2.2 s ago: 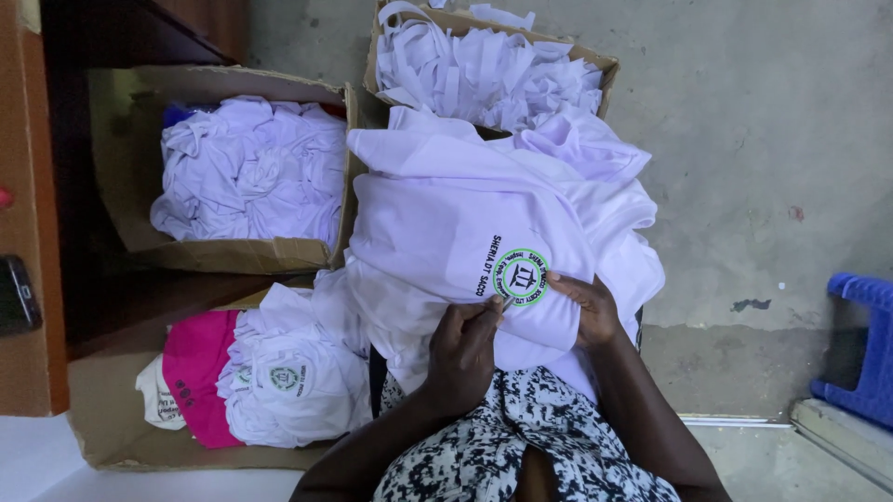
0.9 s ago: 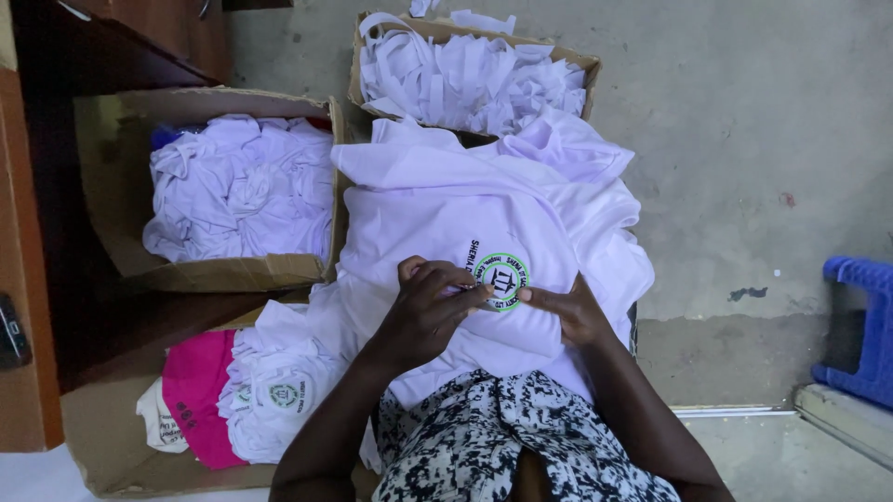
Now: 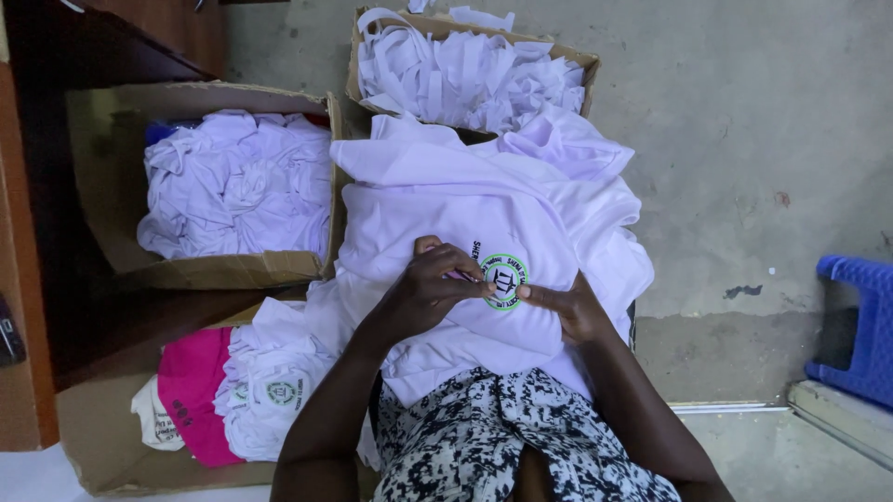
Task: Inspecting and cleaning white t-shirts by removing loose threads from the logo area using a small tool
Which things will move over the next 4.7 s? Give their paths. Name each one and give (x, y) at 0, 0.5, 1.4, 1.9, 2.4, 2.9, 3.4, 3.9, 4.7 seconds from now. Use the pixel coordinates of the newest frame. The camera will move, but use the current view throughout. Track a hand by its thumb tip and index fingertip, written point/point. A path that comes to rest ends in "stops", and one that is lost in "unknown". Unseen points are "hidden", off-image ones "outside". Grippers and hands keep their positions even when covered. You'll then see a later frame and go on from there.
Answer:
small purple thread snips: (474, 282) (475, 282) (474, 288) (474, 283) (476, 286) (476, 289) (479, 292) (467, 312) (460, 302)
left hand: (479, 292)/(487, 297) (481, 297)/(490, 298) (479, 306)/(491, 299) (481, 299)/(494, 296) (481, 300)/(493, 301) (484, 302)/(497, 298) (483, 301)/(495, 304) (464, 316)/(462, 289) (457, 305)/(462, 285)
right hand: (510, 292)/(516, 247) (507, 294)/(513, 249) (506, 295)/(512, 251) (503, 293)/(508, 251) (506, 296)/(510, 251) (504, 295)/(511, 252) (507, 294)/(514, 251) (556, 293)/(552, 280) (563, 283)/(544, 269)

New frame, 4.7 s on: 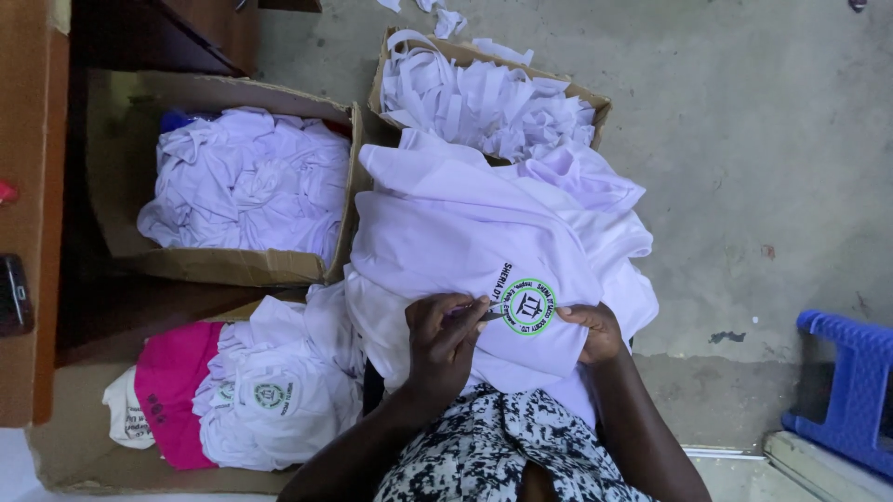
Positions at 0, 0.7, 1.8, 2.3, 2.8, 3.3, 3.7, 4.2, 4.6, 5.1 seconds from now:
small purple thread snips: (483, 317) (484, 317) (481, 310) (483, 310) (494, 299) (494, 297) (488, 291) stops
left hand: (479, 319)/(487, 301) (486, 319)/(494, 304) (490, 310)/(498, 304) (487, 309)/(498, 302) (493, 305)/(504, 283) (495, 304)/(510, 286) (489, 303)/(509, 287) (493, 288)/(504, 291) (497, 289)/(508, 287) (494, 290)/(511, 285)
right hand: (570, 310)/(552, 295) (550, 315)/(528, 299) (571, 316)/(553, 309) (577, 314)/(564, 307) (570, 320)/(558, 310) (570, 322)/(560, 311) (570, 324)/(557, 311) (573, 318)/(560, 312) (568, 319)/(556, 314) (564, 325)/(558, 315)

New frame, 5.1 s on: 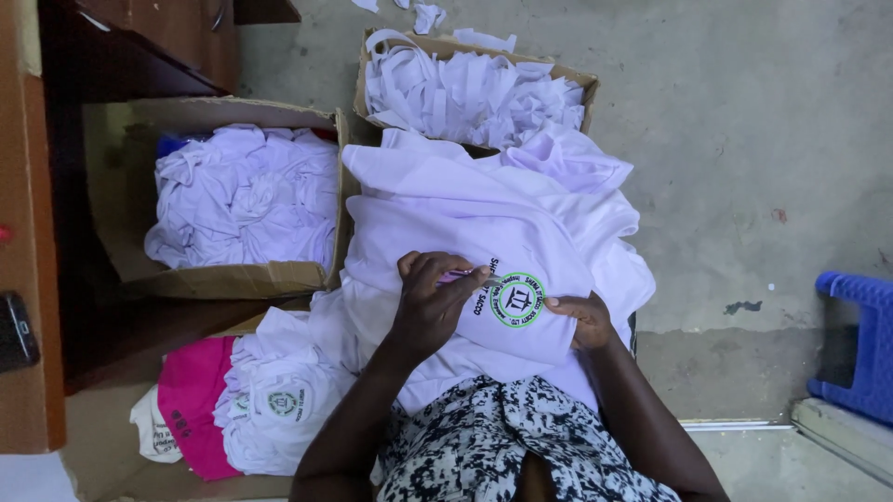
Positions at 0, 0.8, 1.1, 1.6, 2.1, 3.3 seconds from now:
small purple thread snips: (469, 278) (469, 278) (471, 281) (470, 298) (464, 295) (462, 285)
left hand: (475, 281)/(490, 275) (474, 285)/(492, 275) (471, 287)/(489, 275) (462, 303)/(469, 282) (466, 306)/(477, 288) (478, 291)/(485, 287)
right hand: (561, 310)/(553, 301) (563, 324)/(555, 311) (571, 315)/(563, 305) (564, 298)/(535, 286) (566, 297)/(536, 283) (558, 306)/(529, 278)

